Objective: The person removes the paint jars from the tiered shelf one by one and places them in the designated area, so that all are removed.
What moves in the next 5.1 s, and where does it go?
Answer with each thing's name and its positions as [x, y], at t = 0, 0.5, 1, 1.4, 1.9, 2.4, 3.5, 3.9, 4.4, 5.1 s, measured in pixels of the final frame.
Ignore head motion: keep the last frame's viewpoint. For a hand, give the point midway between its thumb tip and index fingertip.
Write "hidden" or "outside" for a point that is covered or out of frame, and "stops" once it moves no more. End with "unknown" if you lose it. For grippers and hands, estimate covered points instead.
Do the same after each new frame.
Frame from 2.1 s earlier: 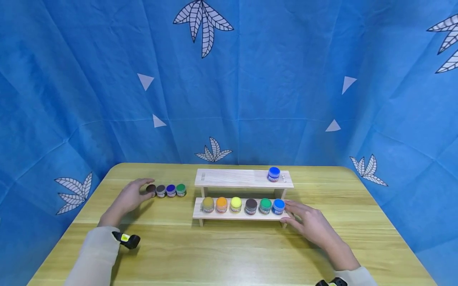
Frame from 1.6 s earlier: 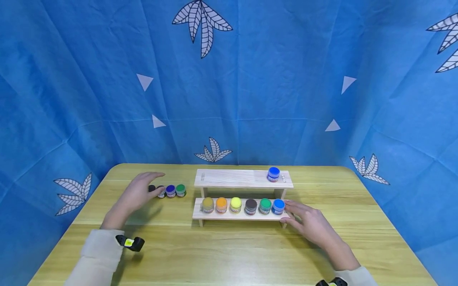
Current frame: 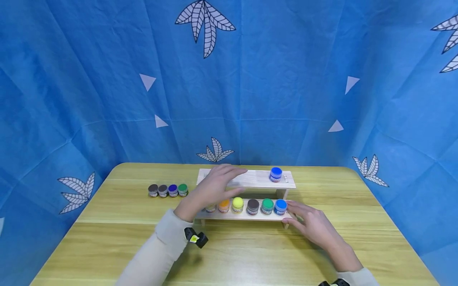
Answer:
royal blue paint jar: [276, 174] [276, 174] [276, 174] [276, 173] [274, 174] [262, 173] [224, 176] [200, 176] [170, 177] [145, 183]
left hand: [247, 179] [264, 175] [274, 173] [279, 171] [278, 171] [266, 171] [229, 174] [206, 175] [176, 175] [151, 179]

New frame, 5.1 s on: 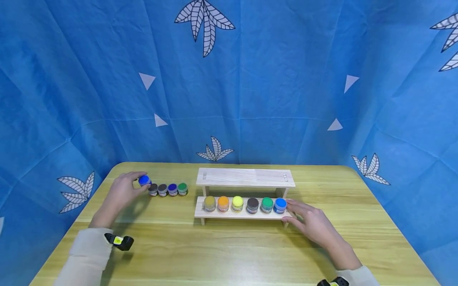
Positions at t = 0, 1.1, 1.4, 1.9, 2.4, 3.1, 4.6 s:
left hand: [150, 178] [149, 187] [150, 187] [156, 184] [173, 186] [203, 199] [209, 201]

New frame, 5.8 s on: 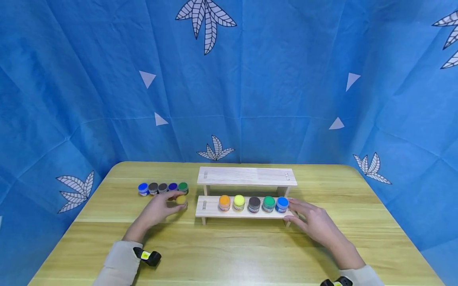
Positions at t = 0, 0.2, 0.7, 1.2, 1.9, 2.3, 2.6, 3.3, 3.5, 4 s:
orange paint jar: [225, 203] [225, 203] [225, 203] [225, 203] [225, 203] [225, 203] [225, 203] [224, 201] [223, 201] [209, 197]
left hand: [188, 199] [187, 201] [188, 204] [189, 200] [206, 196] [218, 196] [224, 197] [229, 199] [228, 199] [215, 195]

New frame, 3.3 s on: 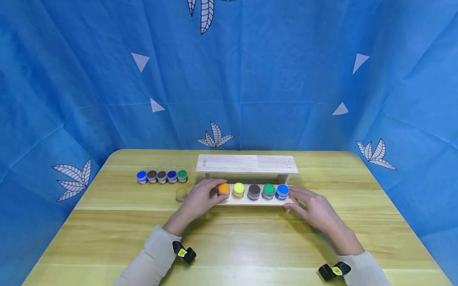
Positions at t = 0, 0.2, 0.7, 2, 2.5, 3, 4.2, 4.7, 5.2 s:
orange paint jar: [224, 191] [223, 190] [209, 186] [168, 185] [168, 191] [170, 194] hidden [170, 196] [170, 196]
left hand: [229, 188] [228, 188] [214, 185] [174, 183] [175, 190] [177, 193] [204, 181] [227, 187] [241, 188]

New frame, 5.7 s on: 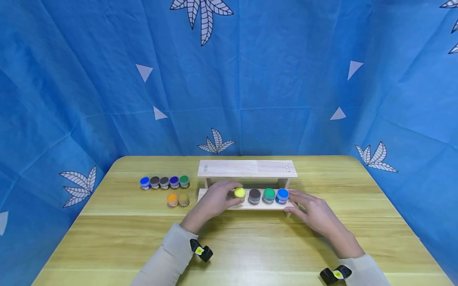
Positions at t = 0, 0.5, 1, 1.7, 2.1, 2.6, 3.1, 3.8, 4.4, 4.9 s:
yellow paint jar: [240, 194] [232, 195] [209, 195] [178, 194] [165, 194] [159, 194] [161, 199] stops
left hand: [244, 193] [238, 193] [215, 193] [186, 193] [172, 191] [164, 192] [167, 196] [174, 189] [207, 190] [233, 193]

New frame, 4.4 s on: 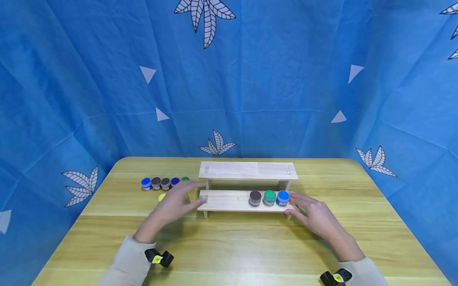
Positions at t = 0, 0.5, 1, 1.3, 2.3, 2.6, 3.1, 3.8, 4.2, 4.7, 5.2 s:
dark brown paint jar: [255, 198] [255, 198] [255, 198] [255, 198] [246, 200] [235, 199] [211, 197] [175, 194] [163, 194] [152, 195] [147, 198]
left hand: [208, 191] [234, 195] [250, 195] [256, 195] [251, 198] [240, 198] [216, 195] [180, 193] [168, 192] [158, 193] [153, 195]

